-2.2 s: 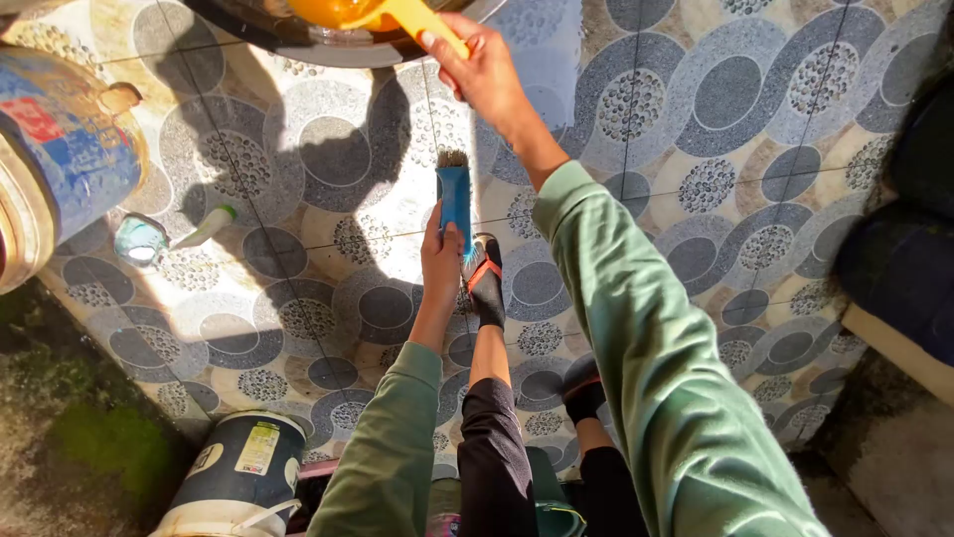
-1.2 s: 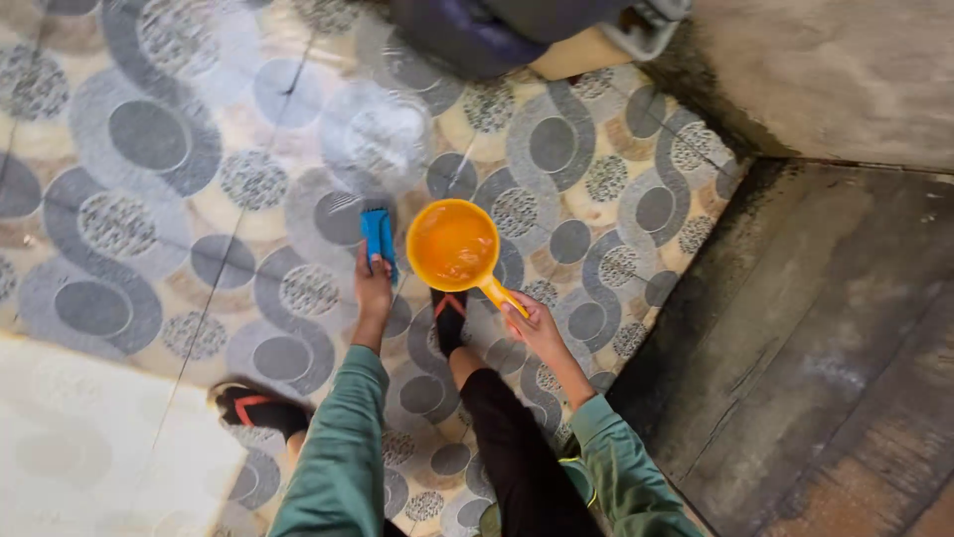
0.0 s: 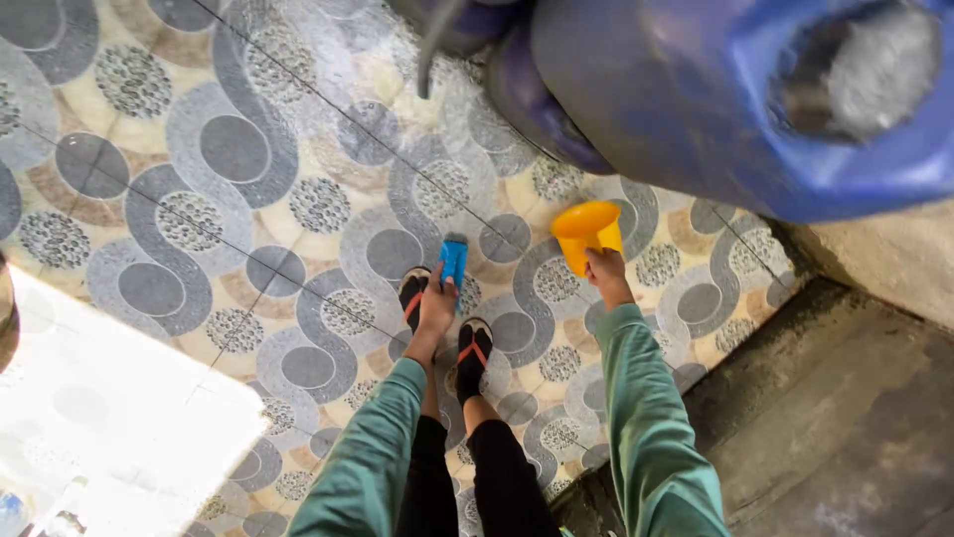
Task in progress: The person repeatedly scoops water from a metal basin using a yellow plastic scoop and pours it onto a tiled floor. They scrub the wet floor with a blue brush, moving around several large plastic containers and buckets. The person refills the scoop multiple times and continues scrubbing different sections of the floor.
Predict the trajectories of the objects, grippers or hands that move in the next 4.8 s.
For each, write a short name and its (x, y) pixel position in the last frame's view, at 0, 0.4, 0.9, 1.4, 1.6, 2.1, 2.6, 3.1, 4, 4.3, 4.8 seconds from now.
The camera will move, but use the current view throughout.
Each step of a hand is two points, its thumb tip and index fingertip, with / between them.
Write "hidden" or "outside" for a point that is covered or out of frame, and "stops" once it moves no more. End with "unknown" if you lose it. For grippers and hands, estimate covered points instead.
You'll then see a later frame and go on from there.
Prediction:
yellow plastic scoop: (587, 234) (484, 198) (390, 189) (485, 185) (455, 143) (416, 124) (453, 155) (454, 168) (484, 182) (480, 188) (488, 187)
blue scrub brush: (453, 261) (395, 261) (423, 264) (479, 240) (488, 199) (482, 156) (521, 177) (578, 167) (611, 185) (618, 192) (593, 177)
left hand: (450, 277)/(444, 263) (408, 237)/(427, 242) (387, 222)/(404, 244) (474, 226)/(477, 247) (466, 194)/(459, 204) (422, 177)/(421, 183) (440, 202)/(433, 212) (433, 216)/(429, 223) (456, 220)/(452, 226) (451, 225)/(446, 232) (461, 224)/(457, 232)
right hand: (584, 247)/(585, 258) (471, 211)/(461, 231) (441, 293)/(433, 262) (464, 257)/(480, 235) (486, 223)/(498, 208) (476, 181)/(486, 145) (514, 202)/(525, 166) (562, 183)/(590, 154) (597, 212)/(608, 173) (608, 215)/(617, 180) (581, 201)/(594, 164)

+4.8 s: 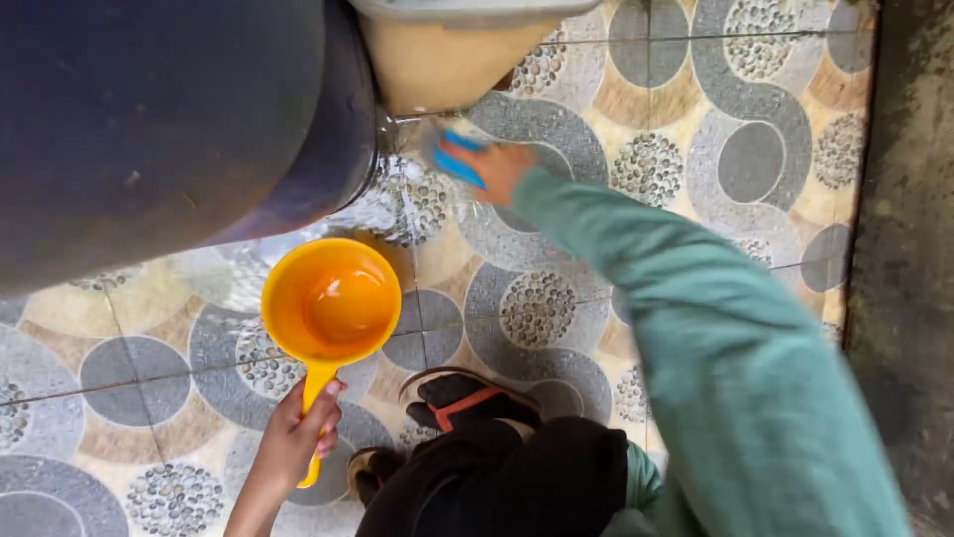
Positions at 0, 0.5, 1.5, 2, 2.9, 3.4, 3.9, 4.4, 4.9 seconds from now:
yellow plastic scoop: (331, 304) (350, 303) (345, 319) (278, 381) (204, 373) (128, 402) (56, 431) (37, 468) (14, 391)
blue scrub brush: (458, 158) (433, 214) (411, 135) (406, 208) (348, 223) (250, 235) (315, 268) (177, 170) (235, 242)
left hand: (332, 386)/(344, 394) (349, 384)/(358, 392) (352, 398)/(351, 407) (302, 458)/(319, 457) (214, 449)/(233, 451) (148, 480)/(181, 476) (82, 494)/(121, 485) outside (41, 463)/(91, 454)
right hand: (474, 198)/(441, 143) (457, 221)/(407, 214) (430, 180)/(393, 127) (432, 242)/(396, 204) (352, 259)/(343, 198) (259, 271)/(245, 216) (310, 288)/(303, 221) (184, 204)/(148, 156) (227, 260)/(216, 210)

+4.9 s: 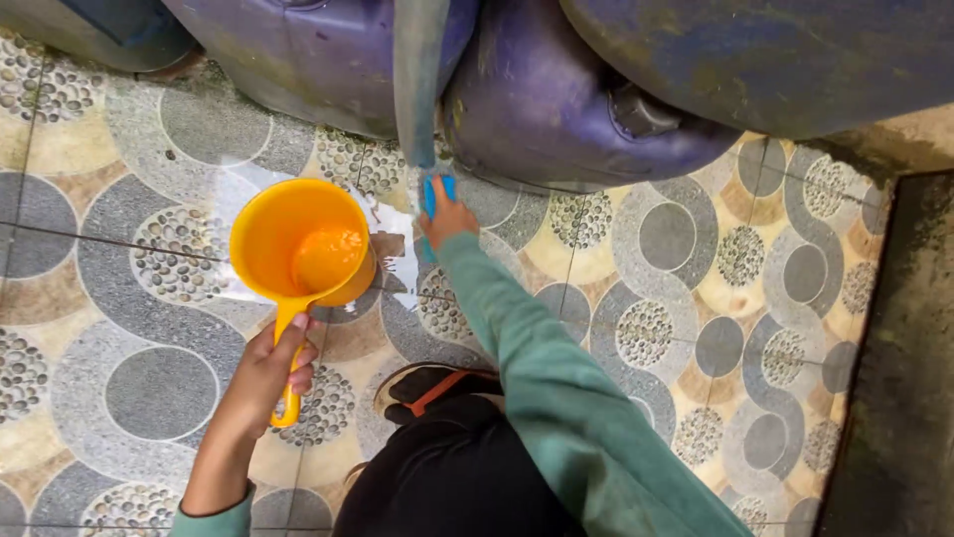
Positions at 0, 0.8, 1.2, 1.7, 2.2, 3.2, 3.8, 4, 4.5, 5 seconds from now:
yellow plastic scoop: (303, 246) (331, 230) (330, 224) (156, 243) (218, 259) (190, 235) (249, 215) (254, 226) (139, 249) (208, 236)
blue scrub brush: (435, 203) (452, 200) (434, 193) (372, 167) (320, 146) (294, 141) (391, 164) (436, 166) (303, 123) (280, 128)
left hand: (302, 314)/(321, 325) (332, 295)/(345, 309) (331, 293)/(343, 308) (187, 327)/(213, 333) (241, 330)/(264, 336) (218, 310)/(246, 316) (261, 286)/(285, 297) (266, 294)/(290, 305) (176, 329)/(205, 331) (237, 305)/(265, 311)
right hand: (422, 215)/(433, 173) (441, 206)/(460, 170) (419, 204)/(437, 161) (379, 198)/(362, 151) (327, 182)/(306, 131) (283, 180)/(265, 129) (381, 198)/(370, 153) (427, 195)/(422, 156) (292, 169)/(279, 111) (269, 170)/(250, 116)

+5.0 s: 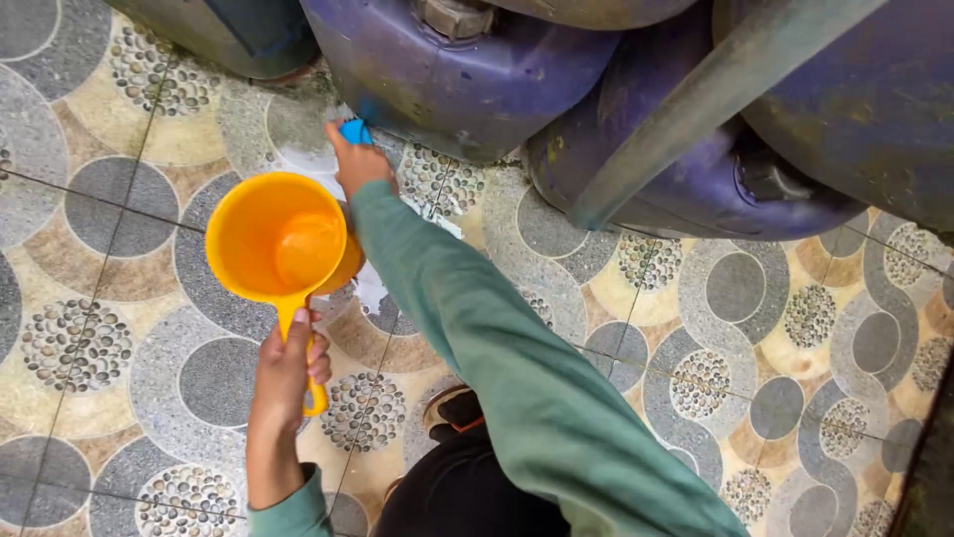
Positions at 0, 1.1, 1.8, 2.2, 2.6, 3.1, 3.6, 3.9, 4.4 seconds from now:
yellow plastic scoop: (282, 240) (239, 299) (259, 257) (244, 268) (216, 298) (229, 308) (230, 378) (244, 406) (251, 449)
blue scrub brush: (353, 134) (351, 87) (350, 94) (279, 111) (313, 124) (370, 202) (312, 138) (325, 238) (315, 213)
left hand: (300, 312)/(324, 320) (266, 374)/(293, 375) (277, 329)/(305, 332) (265, 343)/(294, 345) (248, 373)/(278, 372) (265, 387)/(290, 387) (282, 444)/(310, 437) (294, 463)/(325, 454) (305, 496)/(328, 492)
right hand: (336, 174)/(327, 121) (343, 121)/(327, 78) (334, 136)/(332, 77) (280, 153)/(256, 97) (291, 128)/(300, 67) (390, 201)/(359, 197) (343, 176)/(295, 160) (341, 237)/(316, 251) (349, 226)/(283, 205)

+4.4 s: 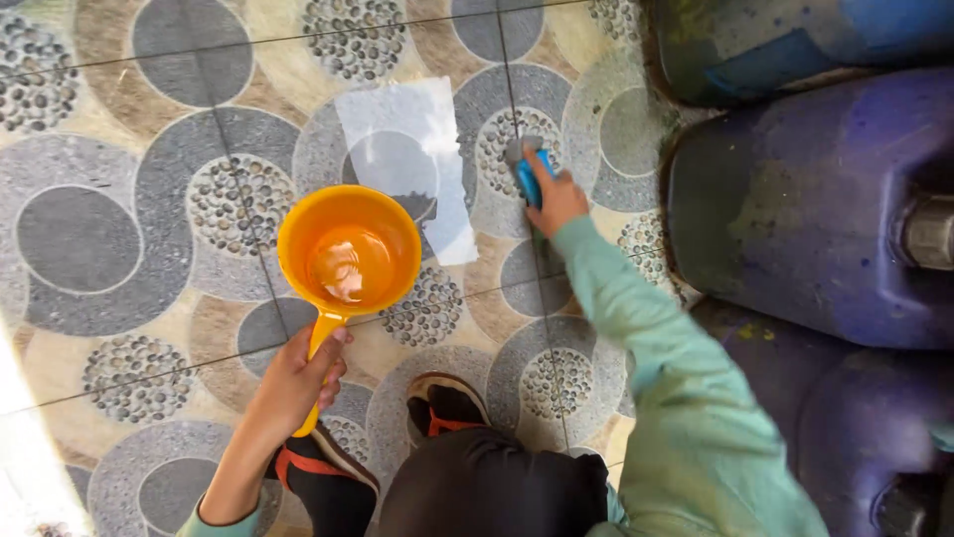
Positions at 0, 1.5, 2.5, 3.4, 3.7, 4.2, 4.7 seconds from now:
yellow plastic scoop: (349, 254) (377, 168) (382, 183) (230, 281) (244, 249) (51, 445) outside
blue scrub brush: (532, 175) hidden (526, 234) (505, 282) (335, 300) (463, 254) (221, 303)
left hand: (343, 329)/(349, 343) (364, 247)/(381, 264) (367, 264)/(385, 280) (230, 369)/(247, 385) (231, 352)/(250, 362) (73, 535)/(113, 530) outside

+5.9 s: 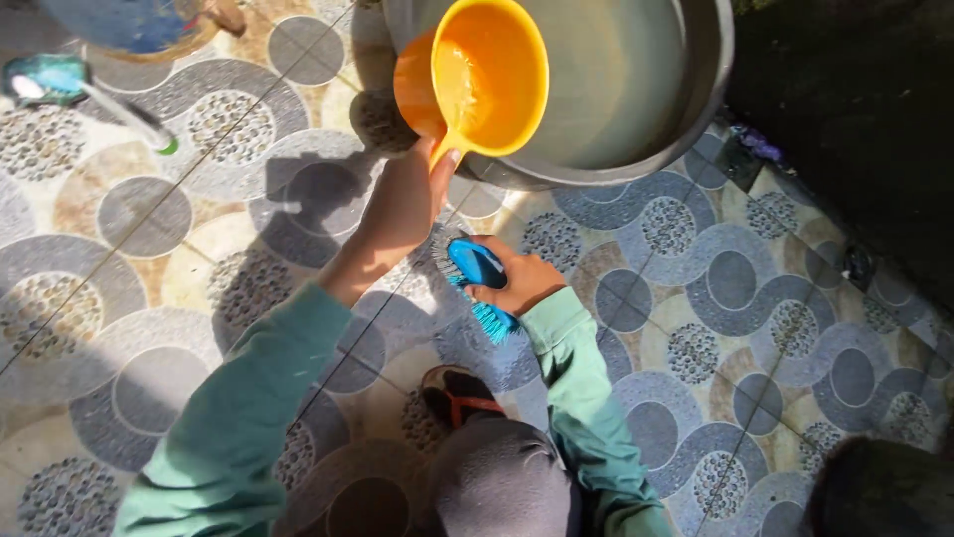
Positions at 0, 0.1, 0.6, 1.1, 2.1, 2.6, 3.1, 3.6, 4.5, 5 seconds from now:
yellow plastic scoop: (475, 79) (507, 48) (515, 112) (511, 4) outside outside outside outside outside outside
blue scrub brush: (477, 277) (492, 274) (569, 260) (504, 264) outside outside outside outside (74, 534) (156, 432)
left hand: (456, 152)/(439, 175) (509, 114)/(482, 118) (527, 147)/(515, 154) (474, 83)/(473, 113) outside outside outside outside outside outside
right hand: (469, 290)/(472, 241) (486, 280)/(490, 231) (561, 270)/(566, 228) (488, 270)/(480, 222) outside outside outside outside (124, 536)/outside (161, 463)/(134, 411)

